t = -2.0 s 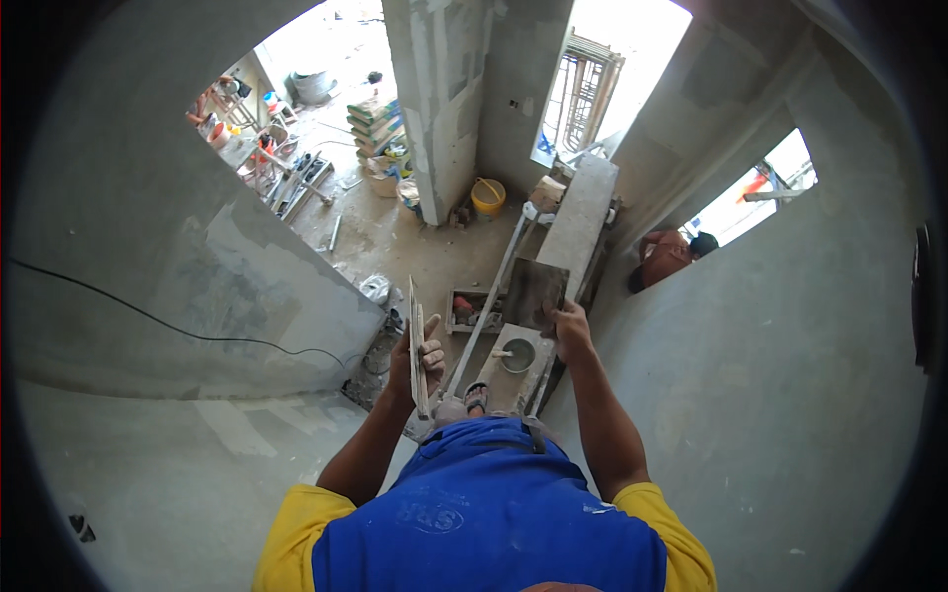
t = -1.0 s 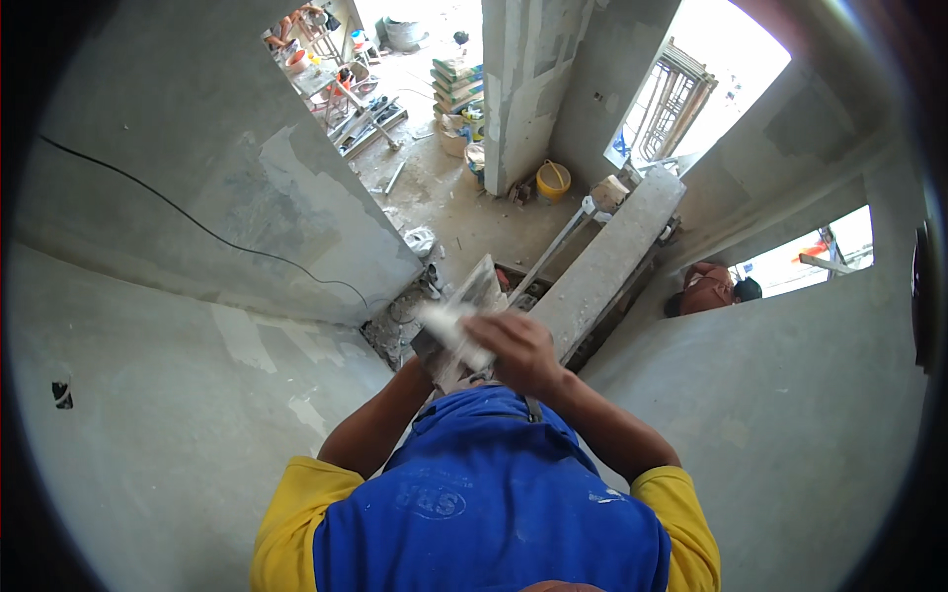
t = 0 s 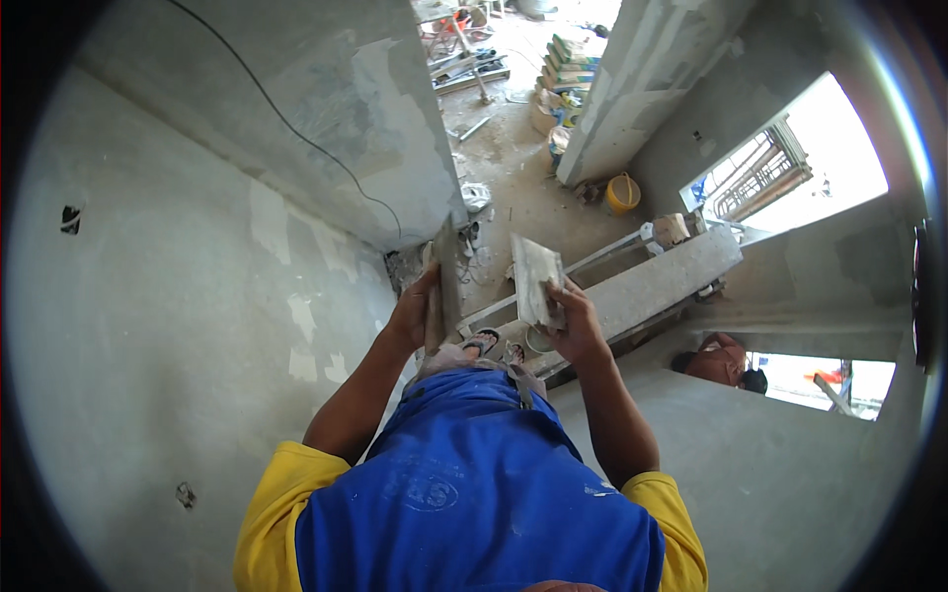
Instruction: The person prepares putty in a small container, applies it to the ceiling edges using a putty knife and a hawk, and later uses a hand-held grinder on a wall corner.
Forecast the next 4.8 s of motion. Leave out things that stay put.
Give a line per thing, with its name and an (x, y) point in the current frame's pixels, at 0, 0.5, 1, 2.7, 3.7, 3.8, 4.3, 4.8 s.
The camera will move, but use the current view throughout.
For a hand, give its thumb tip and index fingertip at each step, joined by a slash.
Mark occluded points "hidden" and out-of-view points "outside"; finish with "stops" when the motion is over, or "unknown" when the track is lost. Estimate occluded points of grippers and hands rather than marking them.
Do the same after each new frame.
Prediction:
wide steel scraper with wooden grip: (444, 284) (446, 294) (424, 278) (387, 207) (460, 216) (478, 224) (483, 246) (504, 200)
small steel putty knife: (536, 281) (527, 251) (444, 271) (397, 235) (493, 187) (503, 208) (503, 239) (528, 206)
left hand: (434, 262)/(452, 264) (428, 274)/(448, 274) (411, 257)/(433, 263) (388, 240)/(381, 213) (434, 198)/(458, 198) (453, 202)/(474, 207) (480, 224)/(475, 227) (503, 198)/(498, 195)
right hand: (550, 281)/(537, 268) (528, 267)/(532, 250) (469, 275)/(454, 248) (429, 241)/(408, 225) (507, 197)/(503, 183) (514, 218)/(506, 202) (514, 247)/(509, 236) (528, 209)/(531, 205)

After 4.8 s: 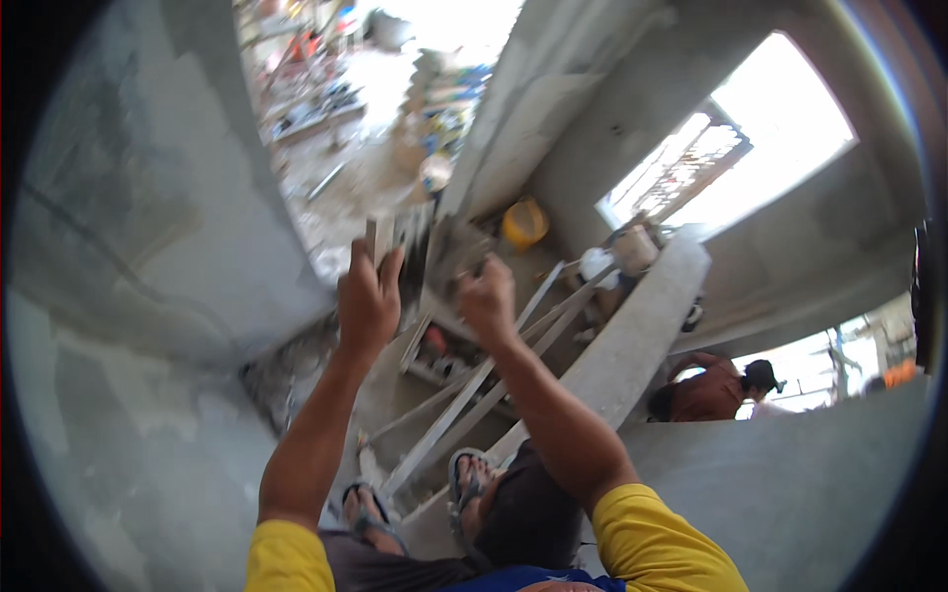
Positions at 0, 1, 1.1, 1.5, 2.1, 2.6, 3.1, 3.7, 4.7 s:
wide steel scraper with wooden grip: (400, 255) (481, 267) (468, 256) (455, 244) (424, 245) (440, 257) (416, 246) (419, 238) (440, 257)
small steel putty knife: (458, 259) (485, 257) (486, 253) (480, 247) (449, 244) (463, 256) (439, 235) (443, 230) (461, 246)
left hand: (397, 248)/(381, 244) (484, 306)/(488, 254) (474, 288)/(468, 243) (466, 285)/(462, 236) (440, 269)/(431, 225) (447, 279)/(443, 244) (427, 267)/(428, 250) (432, 252)/(434, 249) (446, 270)/(446, 260)
right hand: (461, 267)/(463, 255) (468, 262)/(486, 217) (467, 268)/(491, 216) (471, 269)/(490, 217) (440, 271)/(451, 216) (453, 269)/(459, 207) (444, 275)/(452, 212) (455, 269)/(478, 203) (465, 267)/(483, 203)

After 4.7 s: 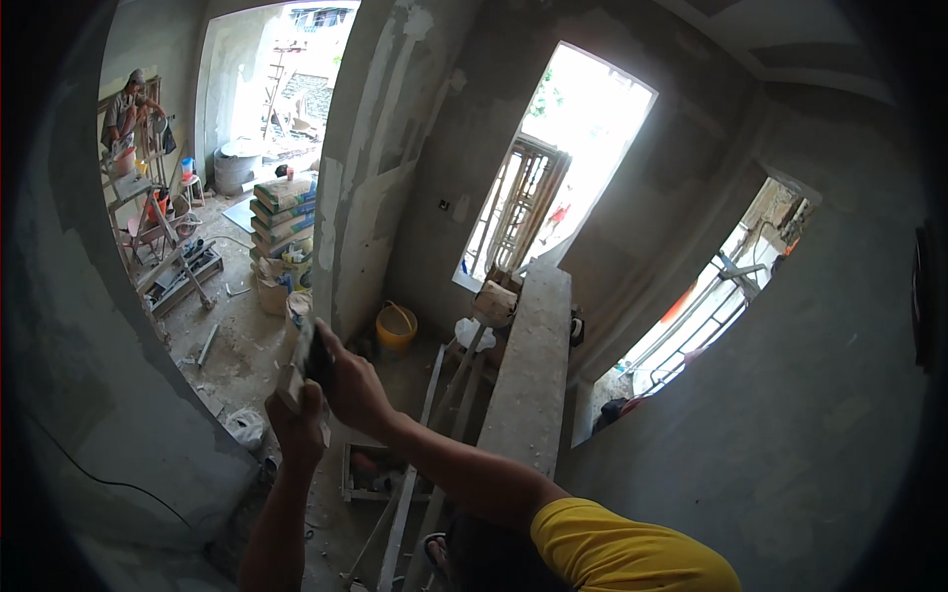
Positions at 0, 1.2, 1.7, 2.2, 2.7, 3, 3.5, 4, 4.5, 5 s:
wide steel scraper with wooden grip: (304, 370) (263, 374) (268, 393) (285, 412) (228, 379) (268, 384) (263, 362) (267, 371) (282, 380) (285, 374)
small steel putty knife: (318, 357) (342, 326) (245, 432) (319, 344) (291, 393) (305, 364) (275, 390) (281, 375) (276, 374) (268, 393)
left hand: (310, 379)/(310, 372) (218, 356)/(232, 345) (260, 385)/(289, 382) (272, 382)/(310, 377) (196, 363)/(202, 361) (232, 358)/(232, 359) (273, 388)/(270, 378) (272, 387)/(270, 368) (288, 395)/(289, 372) (292, 403)/(292, 381)
right hand: (328, 372)/(323, 316) (348, 355)/(336, 318) (289, 433)/(262, 409) (331, 352)/(323, 341) (325, 393)/(294, 381) (327, 375)/(305, 358) (309, 396)/(282, 375) (316, 392)/(286, 369) (305, 393)/(277, 365) (304, 401)/(272, 374)

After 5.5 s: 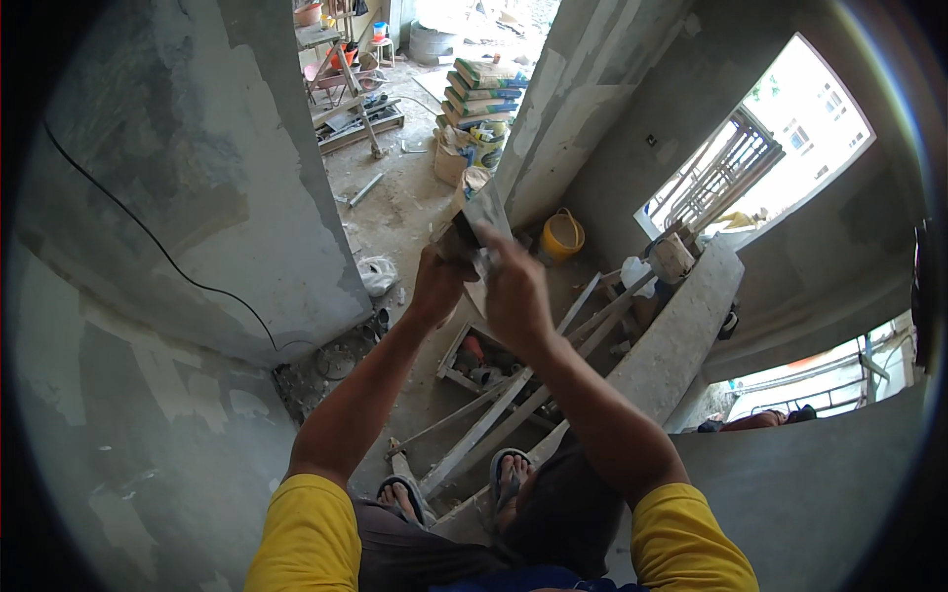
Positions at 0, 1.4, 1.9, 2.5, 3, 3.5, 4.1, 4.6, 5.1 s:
wide steel scraper with wooden grip: (474, 229) (446, 209) (423, 193) (407, 252) (430, 264) (429, 268) (443, 255) (465, 280) (451, 249)
small steel putty knife: (467, 237) (497, 221) (453, 227) (419, 285) (378, 339) (413, 283) (535, 230) (526, 250) (500, 236)
left hand: (470, 266)/(476, 232) (437, 238)/(441, 228) (422, 234)/(416, 197) (395, 225)/(422, 221) (410, 247)/(453, 248) (414, 246)/(455, 249) (429, 206)/(441, 215) (454, 231)/(466, 238) (425, 228)/(446, 228)
right hand: (499, 259)/(484, 219) (510, 248)/(499, 212) (493, 260)/(477, 219) (442, 294)/(421, 271) (425, 322)/(396, 307) (456, 287)/(430, 264) (553, 219)/(539, 218) (534, 237)/(531, 242) (517, 248)/(509, 222)

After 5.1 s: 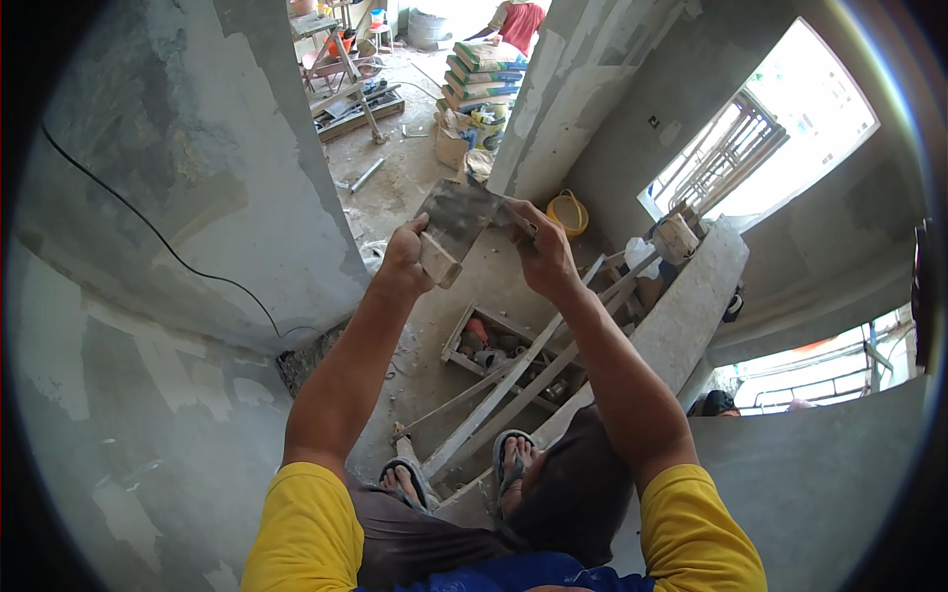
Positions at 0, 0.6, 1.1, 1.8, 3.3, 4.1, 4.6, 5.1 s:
wide steel scraper with wooden grip: (452, 228) (454, 249) (460, 244) (455, 236) (473, 219) (478, 227) (460, 209) (541, 236)
small steel putty knife: (501, 213) (483, 223) (511, 241) (479, 236) (517, 219) (512, 246) (521, 250) (525, 318)
left hand: (426, 207)/(447, 208) (435, 195)/(421, 193) (426, 196)/(446, 202) (435, 193)/(415, 186) (472, 203)/(459, 191) (476, 209)/(463, 198) (461, 201)/(445, 193) (538, 252)/(579, 226)
right hand: (518, 225)/(509, 199) (509, 236)/(492, 221) (529, 213)/(519, 218) (486, 234)/(495, 223) (522, 211)/(537, 208) (523, 213)/(538, 215) (530, 220)/(546, 208) (527, 268)/(526, 245)

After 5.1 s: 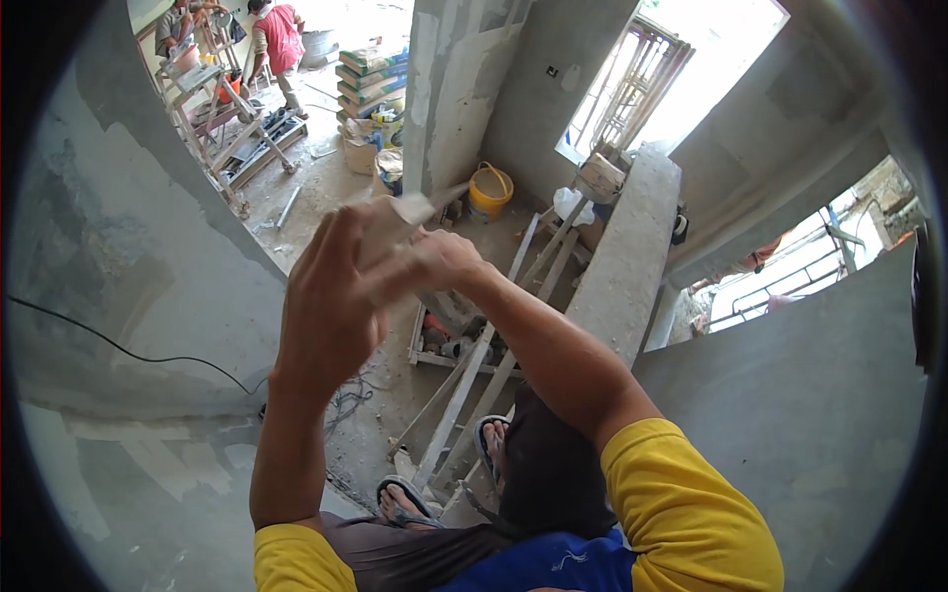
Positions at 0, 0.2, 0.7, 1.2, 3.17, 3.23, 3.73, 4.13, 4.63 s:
wide steel scraper with wooden grip: (388, 237) (496, 353) (488, 385) (363, 283) (328, 395) (328, 396) (334, 394) stops
left hand: (394, 254)/(422, 212) (531, 440)/(511, 319) (541, 439)/(528, 364) (370, 250)/(357, 202) (342, 374)/(331, 358) (343, 374)/(333, 358) (347, 374)/(335, 359) stops
right hand: (434, 258)/(427, 236) (419, 265)/(416, 251) (457, 271)/(456, 260) (471, 287)/(474, 277) (450, 281)/(448, 275) stops

